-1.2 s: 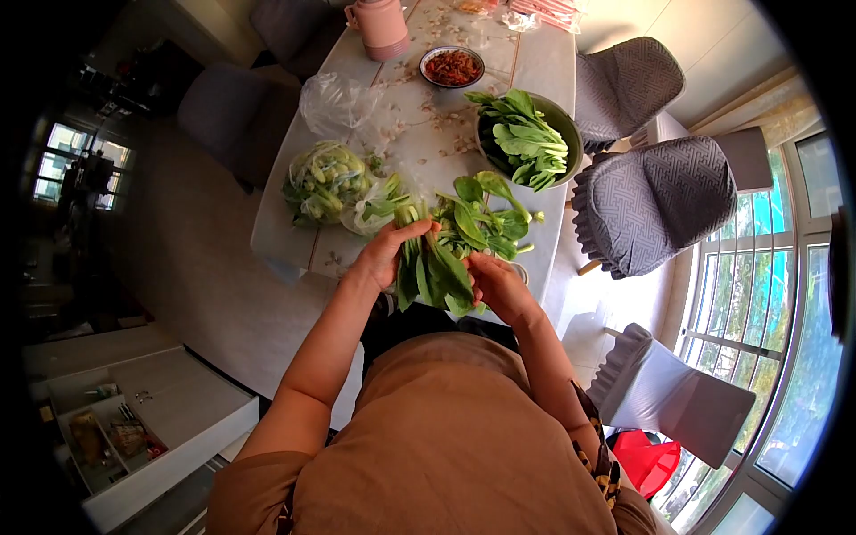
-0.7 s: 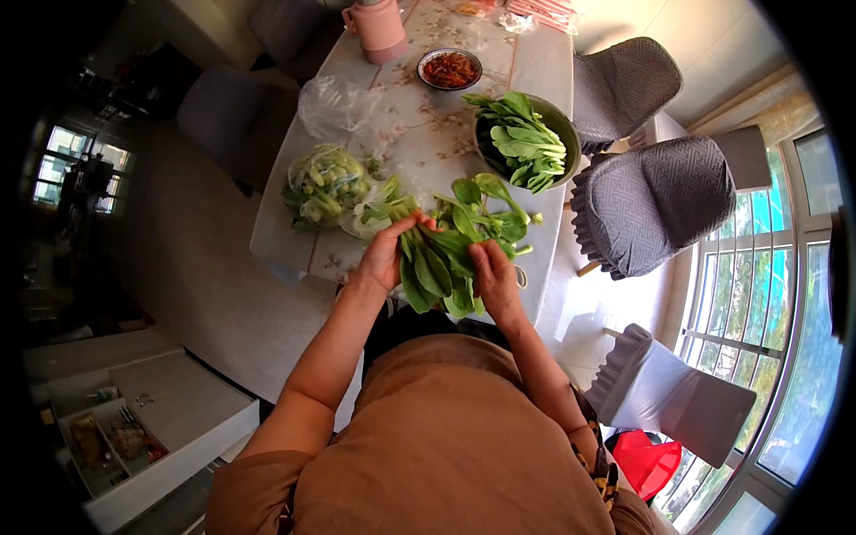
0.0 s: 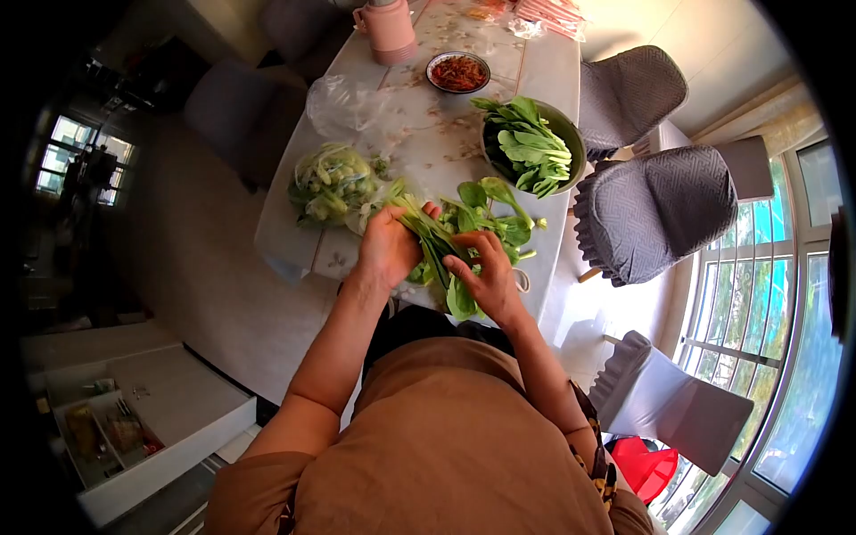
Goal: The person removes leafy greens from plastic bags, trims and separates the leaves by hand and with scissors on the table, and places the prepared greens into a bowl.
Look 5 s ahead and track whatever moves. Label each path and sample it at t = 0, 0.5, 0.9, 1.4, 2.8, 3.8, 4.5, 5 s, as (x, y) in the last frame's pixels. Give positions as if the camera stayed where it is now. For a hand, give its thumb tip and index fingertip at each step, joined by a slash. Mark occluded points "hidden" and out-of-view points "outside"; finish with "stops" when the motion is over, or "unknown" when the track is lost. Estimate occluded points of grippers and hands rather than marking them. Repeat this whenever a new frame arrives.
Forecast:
bunch of bok choy: (435, 245) (440, 258) (443, 253) (442, 252) (444, 237) (427, 225) (443, 247) (416, 236)
dark green leaf piece: hidden hidden hidden hidden hidden hidden (472, 244) (517, 235)
left hand: (403, 205)/(428, 204) (427, 209)/(439, 214) (432, 213)/(438, 217) (432, 216)/(437, 218) (429, 210)/(429, 213) (398, 183)/(415, 180) (437, 210)/(447, 209) (396, 198)/(408, 194)
right hand: (460, 253)/(462, 242) (477, 247)/(470, 255) (461, 254)/(460, 244) (477, 252)/(465, 249) (461, 272)/(476, 263) (483, 264)/(481, 248) (480, 239)/(487, 238) (540, 217)/(530, 227)

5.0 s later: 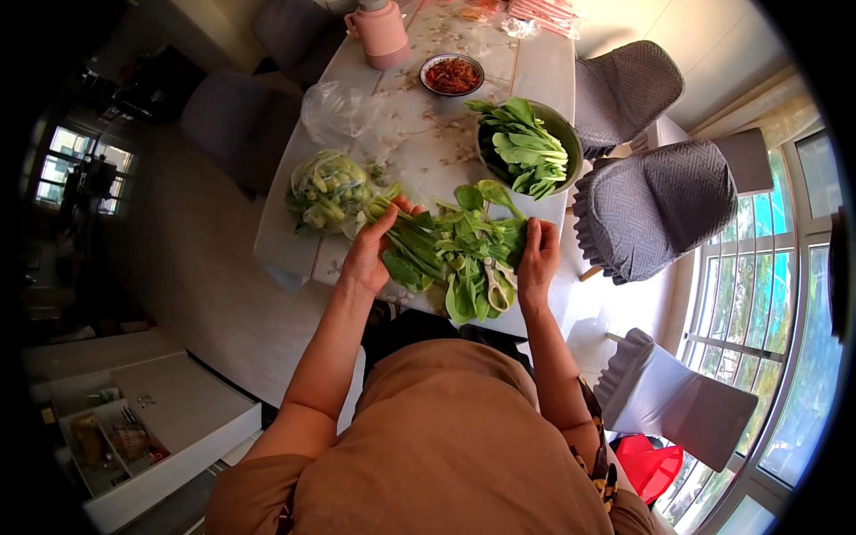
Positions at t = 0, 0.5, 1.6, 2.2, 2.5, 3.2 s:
bunch of bok choy: (412, 243) (427, 243) (444, 230) (444, 236) (454, 232) (530, 144)
bok choy leaf with long pale stem: hidden (460, 235) (462, 235) (522, 239) (488, 255) (496, 258)
left hand: (390, 206)/(402, 202) (435, 220)/(444, 210) (452, 209)/(462, 201) (455, 193)/(467, 207) (460, 200)/(473, 199) (549, 154)/(540, 123)
right hand: (536, 220)/(526, 230) (501, 226)/(504, 223) (483, 230)/(477, 234) (528, 245)/(519, 245) (498, 258)/(498, 262) (524, 327)/(519, 327)

